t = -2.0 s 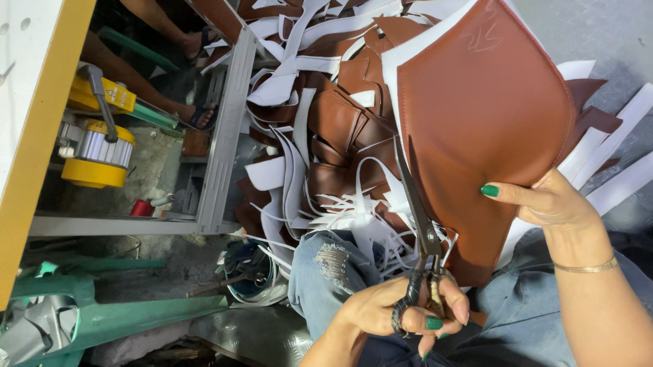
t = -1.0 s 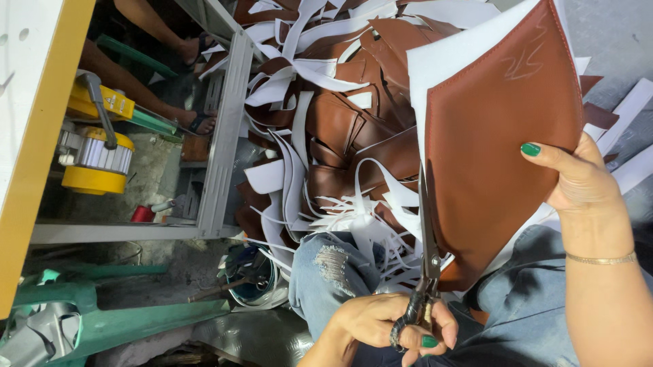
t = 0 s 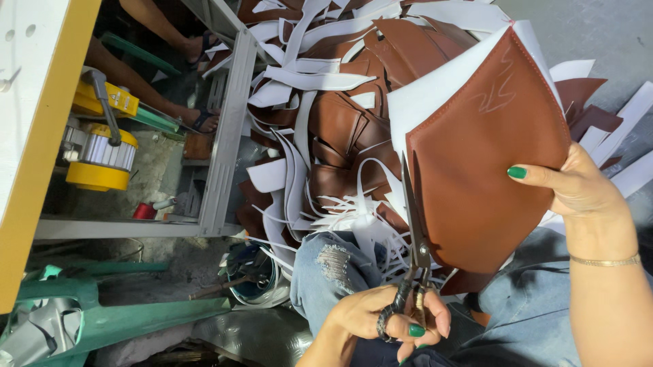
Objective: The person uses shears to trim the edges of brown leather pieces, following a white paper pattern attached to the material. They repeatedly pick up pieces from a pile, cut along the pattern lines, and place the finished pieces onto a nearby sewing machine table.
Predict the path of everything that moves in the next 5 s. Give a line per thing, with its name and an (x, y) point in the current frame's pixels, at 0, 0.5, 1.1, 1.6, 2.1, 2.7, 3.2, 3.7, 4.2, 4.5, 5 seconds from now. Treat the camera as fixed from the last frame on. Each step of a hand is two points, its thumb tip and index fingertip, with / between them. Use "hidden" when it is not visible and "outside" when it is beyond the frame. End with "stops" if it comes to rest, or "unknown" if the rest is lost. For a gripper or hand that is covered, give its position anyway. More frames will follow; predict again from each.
large metal shears: (419, 250) (415, 248) (412, 253) (411, 265) (407, 257) (415, 299) (414, 302) (414, 291) (420, 297) (416, 288) (405, 267)
wide brown leather panel with white backing: (482, 158) (478, 167) (480, 178) (480, 182) (472, 190) (485, 215) (485, 221) (482, 220) (485, 216) (475, 223) (477, 213)
left hand: (417, 337)/(437, 333) (414, 332)/(434, 332) (407, 339)/(427, 341) (397, 351)/(415, 352) (401, 343)/(429, 339) outside outside outside outside (401, 362)/(399, 365) (394, 321)/(403, 316)
right hand: (519, 173)/(509, 137) (514, 181)/(503, 136) (518, 193)/(503, 144) (524, 178)/(505, 156) (514, 184)/(495, 172) (519, 189)/(500, 178) (516, 189)/(503, 183) (509, 196)/(496, 186) (512, 199)/(493, 174) (487, 199)/(473, 183) (486, 197)/(482, 184)

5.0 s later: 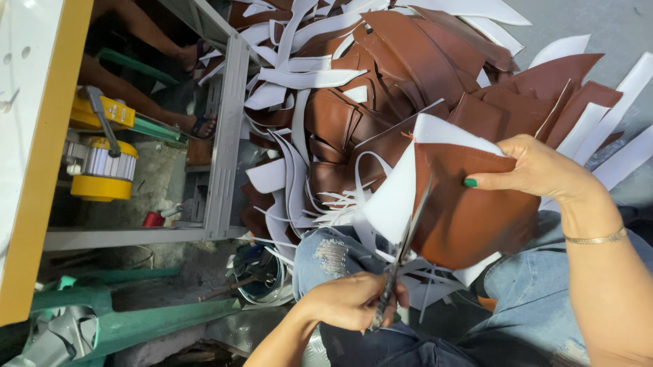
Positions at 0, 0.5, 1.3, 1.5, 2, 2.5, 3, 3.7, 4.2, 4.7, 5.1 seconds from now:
large metal shears: (398, 260) (393, 240) (392, 233) (392, 233) (392, 230) (393, 219) (392, 220) (340, 141) (345, 176) (411, 276) (409, 258)
wide brown leather panel with white backing: (469, 202) (468, 193) (458, 197) (457, 197) (452, 202) (450, 207) (449, 213) (424, 160) (445, 131) (492, 107) (487, 115)
left hand: (389, 313)/(398, 308) (386, 295)/(394, 283) (388, 285)/(397, 276) (391, 285)/(399, 275) (390, 281)/(400, 273) (396, 276)/(405, 270) (398, 286)/(411, 283) (393, 150)/(401, 154) (400, 191)/(411, 195) (404, 355)/(429, 344) (403, 341)/(437, 326)
right hand: (477, 185)/(473, 172) (474, 179)/(471, 166) (465, 185)/(460, 174) (464, 186)/(459, 176) (457, 192)/(452, 180) (453, 198)/(449, 186) (452, 204)/(465, 199) (445, 180)/(443, 190) (477, 120)/(463, 111) (519, 114)/(522, 81) (514, 120)/(513, 89)

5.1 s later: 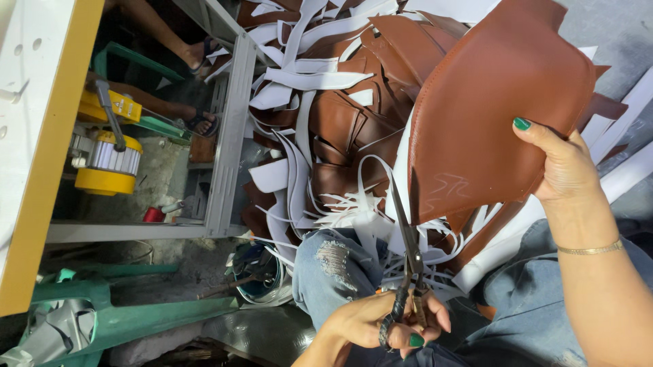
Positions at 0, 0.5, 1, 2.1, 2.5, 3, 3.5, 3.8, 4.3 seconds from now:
large metal shears: (413, 260) (420, 265) (420, 267) (411, 264) (409, 262) (412, 260) (384, 241) (400, 261) (401, 249)
wide brown leather panel with white backing: (495, 120) (498, 117) (497, 118) (466, 146) (466, 152) (470, 156) (452, 161) (463, 158) (486, 159)
left hand: (405, 342)/(440, 328) (400, 350)/(440, 339) (419, 355)/(435, 350) (399, 353)/(426, 355) (402, 353)/(426, 355) (413, 343)/(425, 350) (399, 300)/(408, 285) (397, 335)/(415, 317) (396, 302)/(383, 280)
right hand: (522, 125)/(522, 96) (522, 126)/(524, 93) (523, 125)/(525, 93) (494, 157)/(481, 133) (494, 164)/(482, 136) (500, 166)/(486, 137) (508, 165)/(486, 138) (512, 164)/(489, 135) (494, 176)/(492, 162)

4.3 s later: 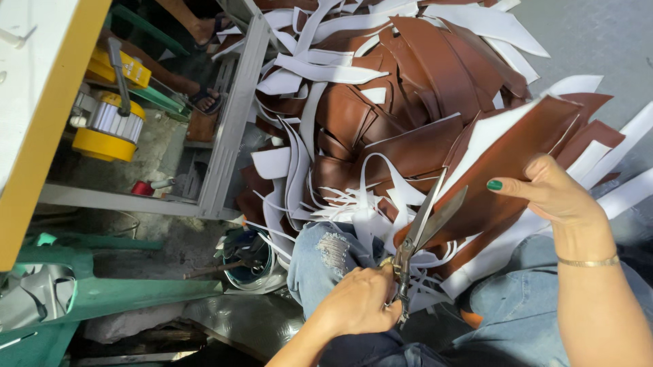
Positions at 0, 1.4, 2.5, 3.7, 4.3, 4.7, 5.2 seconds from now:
large metal shears: (405, 252) (414, 266) (418, 266) (418, 268) (420, 258) (418, 250) (411, 242)
wide brown leather panel with white backing: (495, 173) (494, 187) (481, 197) (456, 233) (455, 238) (456, 243) (451, 242)
left hand: (396, 303)/(384, 281) (388, 315)/(406, 307) (405, 319)/(415, 312) (410, 335)/(427, 331) (410, 332)/(428, 332) (416, 325)/(430, 324) (407, 318)/(427, 312)
right hand: (501, 190)/(500, 177) (498, 196)/(489, 175) (482, 207)/(470, 188) (455, 216)/(478, 224) (454, 221)/(489, 219) (454, 223)/(491, 219) (448, 228)/(486, 220)

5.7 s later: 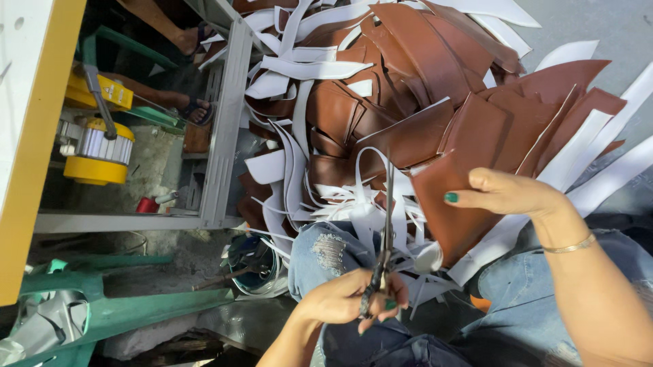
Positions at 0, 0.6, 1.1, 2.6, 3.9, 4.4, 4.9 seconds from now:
large metal shears: (387, 243) (414, 290) (416, 290) (410, 270) (359, 212) (326, 188) (371, 176)
wide brown leather panel with white backing: (454, 204) (499, 253) (503, 257) (487, 254) (439, 105) stops
narrow brown leather strip with white backing: (315, 69) (315, 69) (315, 69) (315, 69) (331, 73) (361, 98) (429, 232)
left hand: (379, 313)/(400, 309) (365, 360)/outside (365, 358)/outside (398, 327)/(408, 332) (373, 216)/(381, 224) (344, 198)/(358, 203) (394, 181)/(389, 197)
right hand: (454, 206)/(492, 197) (488, 255)/(514, 225) (488, 262)/(504, 246) (478, 254)/(513, 226) (375, 85)/(372, 69) (363, 80)/(360, 83) (465, 240)/(439, 231)

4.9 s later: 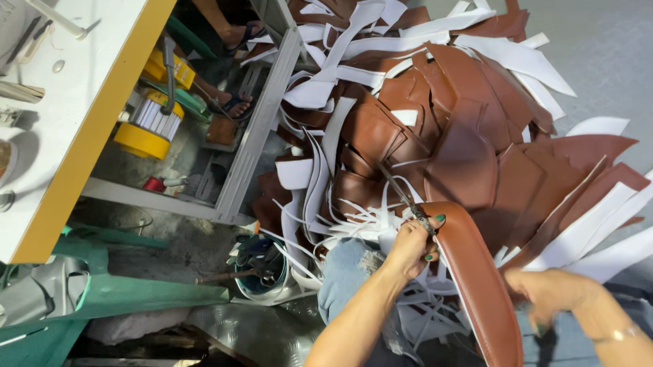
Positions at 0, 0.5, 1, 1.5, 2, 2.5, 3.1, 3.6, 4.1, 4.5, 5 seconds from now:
large metal shears: (413, 207) (473, 252) (450, 271) (469, 281) (484, 288) (483, 287) (483, 289) (486, 285) (432, 241) (430, 173) (457, 270)
narrow brown leather strip with white backing: (477, 280) (514, 259) (544, 219) (530, 220) (540, 232) (543, 233) (542, 234) (535, 241) (543, 246) (521, 220) (590, 219)
left hand: (438, 217)/(429, 233) (502, 305)/(492, 298) (442, 339)/(456, 325) (452, 357)/(485, 353) outside outside outside outside/(499, 366) (473, 291)/(471, 292) (485, 205)/(481, 214) (496, 280)/(493, 269)
right hand: (505, 293)/(474, 277) (490, 202)/(475, 192) (535, 193)/(523, 194) (497, 215)/(498, 200) (501, 230)/(512, 230) (502, 234)/(519, 231) (500, 235)/(520, 231) (499, 242)/(513, 236) (506, 250)/(508, 243) (522, 216)/(504, 220) (607, 166)/(584, 160)

